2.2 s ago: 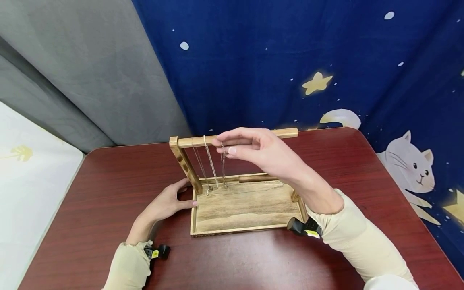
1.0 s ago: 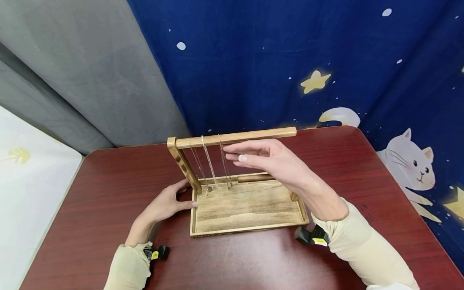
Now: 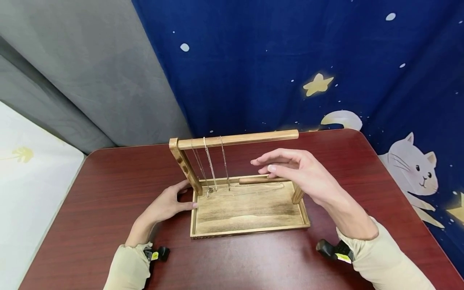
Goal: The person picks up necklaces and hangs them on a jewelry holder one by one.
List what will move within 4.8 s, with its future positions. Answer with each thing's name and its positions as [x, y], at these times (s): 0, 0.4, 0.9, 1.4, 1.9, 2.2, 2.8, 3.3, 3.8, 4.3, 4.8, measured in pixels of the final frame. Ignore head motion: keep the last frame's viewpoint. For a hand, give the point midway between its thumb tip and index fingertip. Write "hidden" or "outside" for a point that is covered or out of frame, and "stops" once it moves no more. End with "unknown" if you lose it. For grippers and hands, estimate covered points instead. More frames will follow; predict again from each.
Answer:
right hand: [257, 164] [265, 169] [274, 177] [277, 184] [276, 190] [272, 195] [267, 196] [261, 193] [258, 194] stops

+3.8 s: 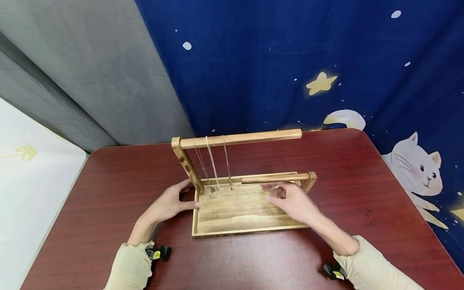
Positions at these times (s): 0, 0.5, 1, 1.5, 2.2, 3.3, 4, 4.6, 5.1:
thin silver chain necklace: [255, 191] [255, 191] [255, 191] [255, 191] [254, 198] [256, 195] [253, 201] [253, 206] [263, 204]
right hand: [260, 194] [257, 192] [256, 193] [257, 197] [256, 200] [256, 194] [258, 200] [258, 202] [269, 194]

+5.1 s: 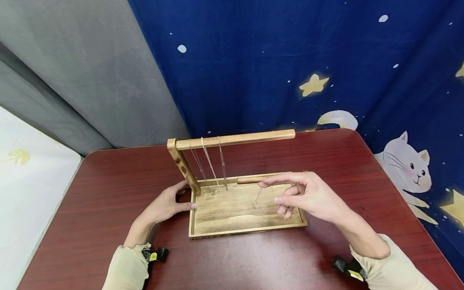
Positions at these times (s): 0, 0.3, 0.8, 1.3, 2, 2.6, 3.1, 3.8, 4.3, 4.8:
thin silver chain necklace: [257, 201] [273, 198] [292, 192] [316, 203] [325, 186] [318, 168] [306, 156] [291, 154] [284, 152] [272, 153]
right hand: [265, 193] [273, 189] [292, 184] [312, 175] [331, 157] [320, 142] [308, 132] [293, 125] [281, 124] [267, 125]

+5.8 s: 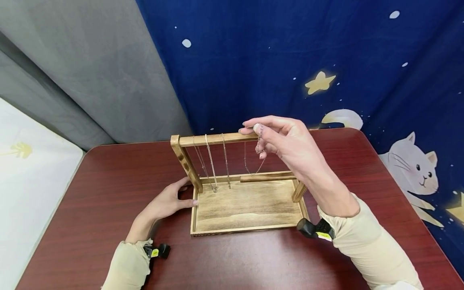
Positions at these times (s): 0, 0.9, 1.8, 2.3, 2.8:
thin silver chain necklace: [253, 155] [242, 159] [242, 160] stops
right hand: [244, 126] [236, 137] [239, 150] [244, 153] [252, 158]

